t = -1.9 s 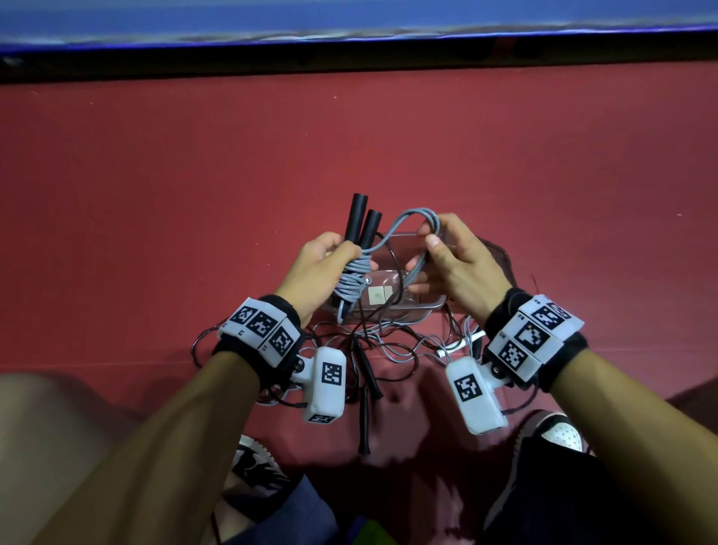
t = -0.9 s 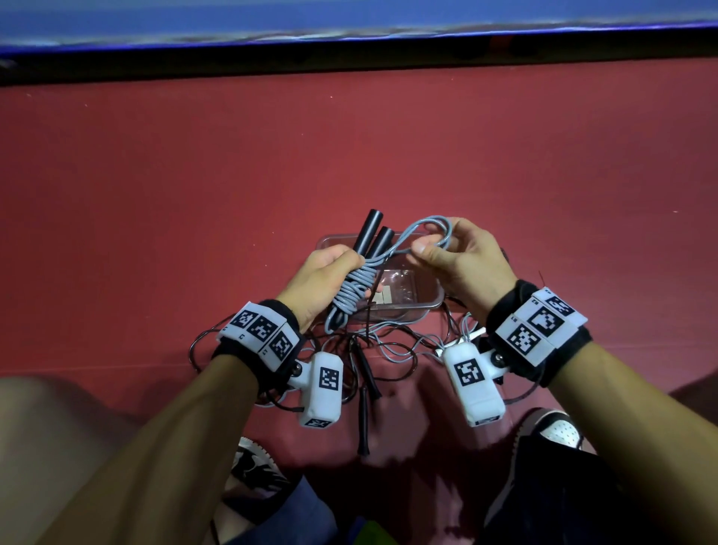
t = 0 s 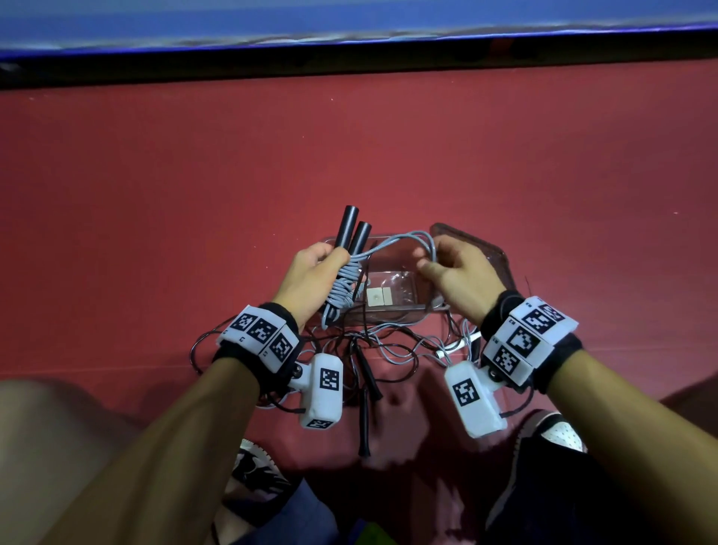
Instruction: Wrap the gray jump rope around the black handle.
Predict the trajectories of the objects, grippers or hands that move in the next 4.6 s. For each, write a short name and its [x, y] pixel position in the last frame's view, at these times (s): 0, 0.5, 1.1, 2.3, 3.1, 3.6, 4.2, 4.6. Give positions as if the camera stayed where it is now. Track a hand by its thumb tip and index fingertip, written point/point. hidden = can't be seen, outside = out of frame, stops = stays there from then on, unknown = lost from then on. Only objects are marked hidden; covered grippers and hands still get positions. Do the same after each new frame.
gray jump rope with black handles: [347, 279] [356, 283] [364, 290] [344, 284] [348, 287] [352, 287] [358, 290] [362, 292]
left hand: [353, 253]/[348, 266] [363, 257]/[364, 268] [374, 266]/[371, 276] [345, 256]/[345, 264] [351, 262]/[351, 276] [358, 262]/[357, 277] [368, 266]/[367, 281] [366, 272]/[372, 278]
right hand: [418, 260]/[415, 257] [395, 276]/[407, 273] [387, 284]/[407, 265] [404, 285]/[397, 291] [401, 294]/[394, 299] [399, 288]/[400, 301] [401, 296]/[396, 301] [399, 302]/[400, 307]

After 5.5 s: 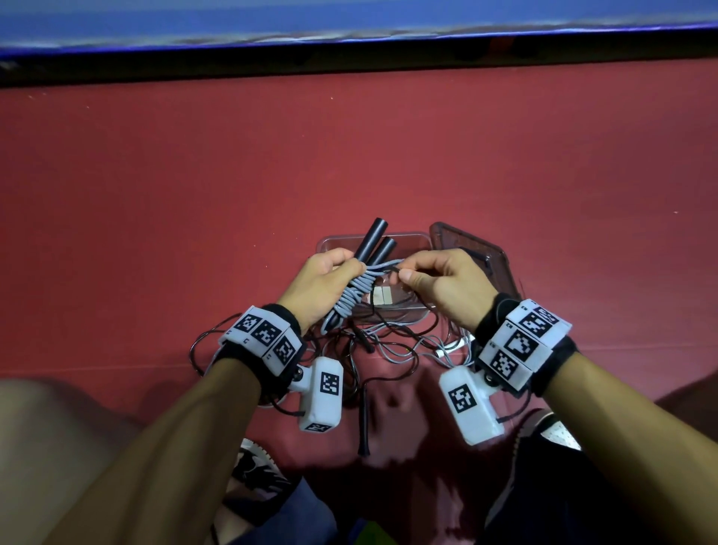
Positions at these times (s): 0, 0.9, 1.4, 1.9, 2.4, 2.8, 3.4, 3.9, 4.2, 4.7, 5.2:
gray jump rope with black handles: [357, 289] [354, 294] [356, 296] [355, 300] [351, 292] [354, 296] [354, 299] [354, 305] [347, 304] [352, 304] [357, 305]
left hand: [361, 266]/[368, 273] [359, 271]/[367, 280] [368, 272]/[372, 281] [364, 279]/[370, 288] [357, 266]/[362, 277] [365, 273]/[365, 279] [366, 280]/[349, 282] [362, 290]/[348, 290] [362, 289]/[347, 289] [365, 287]/[353, 288] [371, 290]/[362, 289]
right hand: [400, 273]/[394, 287] [415, 269]/[387, 252] [394, 268]/[395, 277] [409, 248]/[406, 248] [404, 276]/[384, 263] [395, 280]/[396, 283] [390, 282]/[405, 286] [401, 261]/[398, 271] [399, 272]/[389, 274] [396, 292]/[373, 275] [366, 310]/[365, 287]

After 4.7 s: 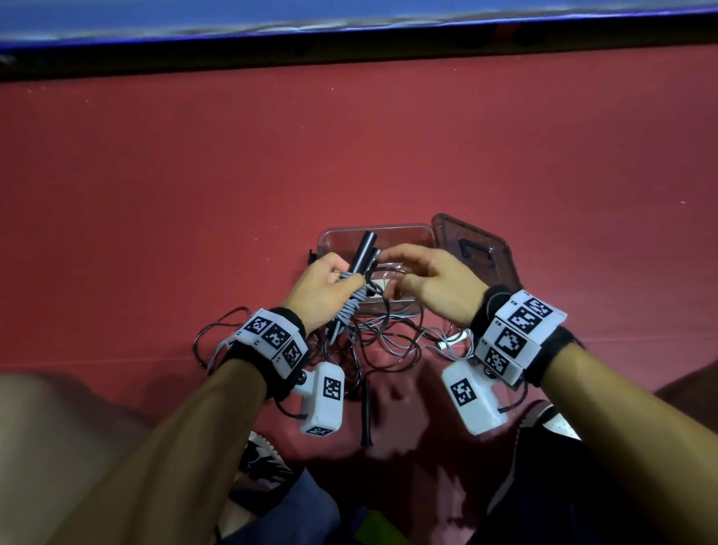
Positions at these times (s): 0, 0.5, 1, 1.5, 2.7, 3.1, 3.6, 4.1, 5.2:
gray jump rope with black handles: [353, 296] [358, 297] [351, 299] [343, 296] [348, 293] [340, 294] [332, 289] [348, 280] [373, 282]
black jump rope: [380, 333] [383, 334] [384, 332] [380, 333] [375, 342] [379, 330] [378, 323] [379, 345] [386, 358]
left hand: [367, 278]/[354, 280] [373, 281]/[363, 281] [375, 281]/[358, 283] [350, 270]/[336, 282] [356, 279]/[336, 286] [345, 282]/[328, 286] [337, 286]/[321, 291] [357, 256]/[348, 259] [369, 262]/[372, 259]
right hand: [398, 283]/[374, 266] [367, 301]/[367, 279] [385, 261]/[381, 263] [377, 273]/[372, 274] [375, 307]/[365, 309] [402, 258]/[397, 255] [412, 246]/[403, 246] [411, 311]/[415, 321] [390, 266]/[396, 277]

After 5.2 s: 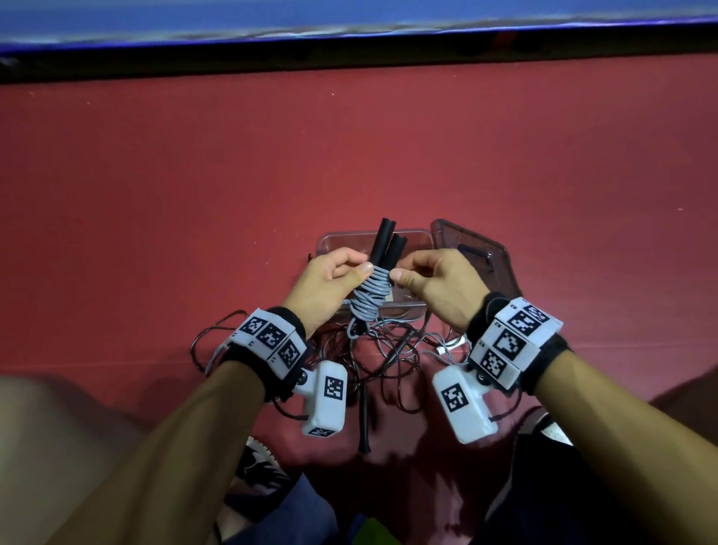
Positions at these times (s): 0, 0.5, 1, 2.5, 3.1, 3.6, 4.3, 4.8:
left hand: [368, 267]/[371, 265] [388, 292]/[385, 263] [389, 298]/[387, 269] [398, 291]/[394, 261] [388, 279]/[386, 264] [374, 273]/[383, 261] [387, 291]/[387, 249] [366, 278]/[381, 265]
right hand: [389, 272]/[395, 283] [388, 267]/[398, 281] [385, 281]/[386, 286] [395, 274]/[383, 273] [399, 269]/[393, 269] [398, 268]/[385, 265] [398, 269]/[385, 275] [401, 265]/[388, 264]

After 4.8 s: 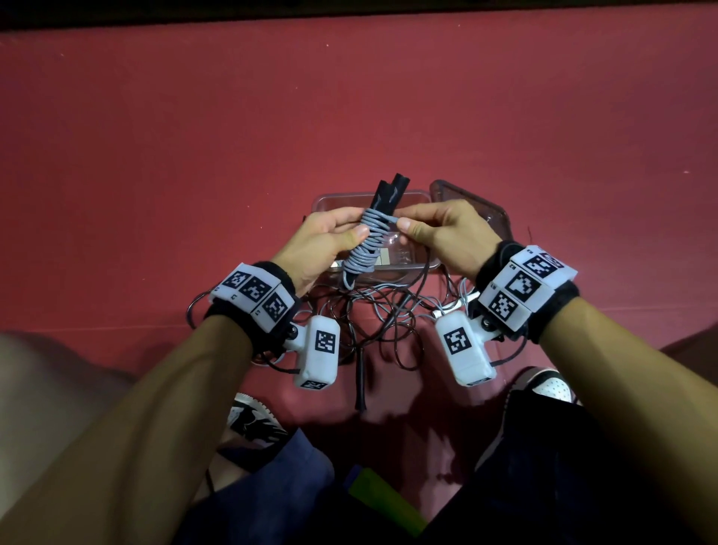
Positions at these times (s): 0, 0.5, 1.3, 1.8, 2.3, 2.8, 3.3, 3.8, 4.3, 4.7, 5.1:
left hand: [362, 235]/[378, 222] [381, 242]/[385, 225] [389, 255]/[371, 210] [365, 234]/[363, 209] [382, 251]/[384, 226] [357, 247]/[370, 221] [363, 240]/[370, 222] [387, 247]/[384, 214] [386, 244]/[383, 225] [370, 243]/[379, 221] [357, 239]/[366, 220]
right hand: [398, 222]/[385, 220] [397, 224]/[390, 230] [392, 221]/[393, 239] [397, 223]/[386, 227] [389, 226]/[390, 234] [396, 223]/[386, 221] [400, 218]/[390, 229] [393, 223]/[394, 240] [384, 214]/[390, 236] [394, 224]/[389, 228] [401, 223]/[385, 215]

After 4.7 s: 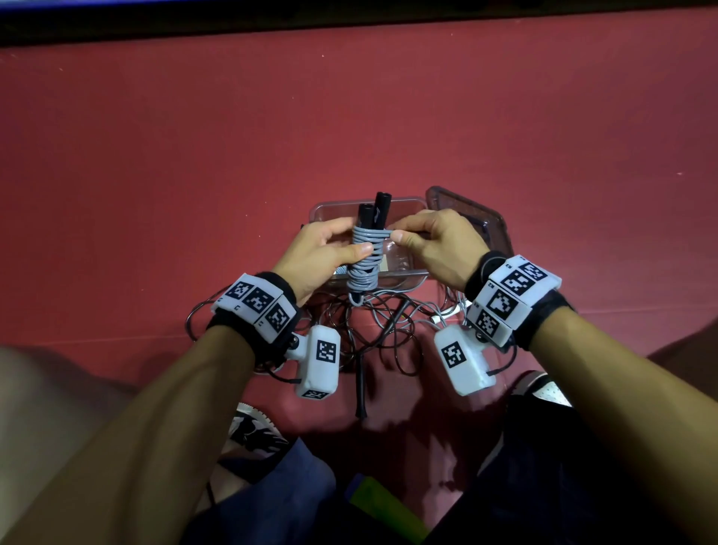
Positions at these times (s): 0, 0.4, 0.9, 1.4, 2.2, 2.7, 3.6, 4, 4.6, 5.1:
left hand: [367, 251]/[376, 229] [354, 248]/[363, 228] [379, 249]/[386, 219] [370, 255]/[380, 232] [367, 234]/[376, 223] [365, 238]/[374, 220] [360, 225]/[371, 221] [366, 233]/[374, 224] [364, 235]/[374, 215] [373, 247]/[374, 232]
right hand: [390, 232]/[386, 236] [398, 231]/[381, 224] [390, 234]/[384, 231] [386, 225]/[381, 222] [386, 226]/[387, 220] [389, 228]/[385, 223] [384, 232]/[379, 204] [392, 212]/[392, 227] [392, 215]/[390, 233] [385, 225]/[397, 240]

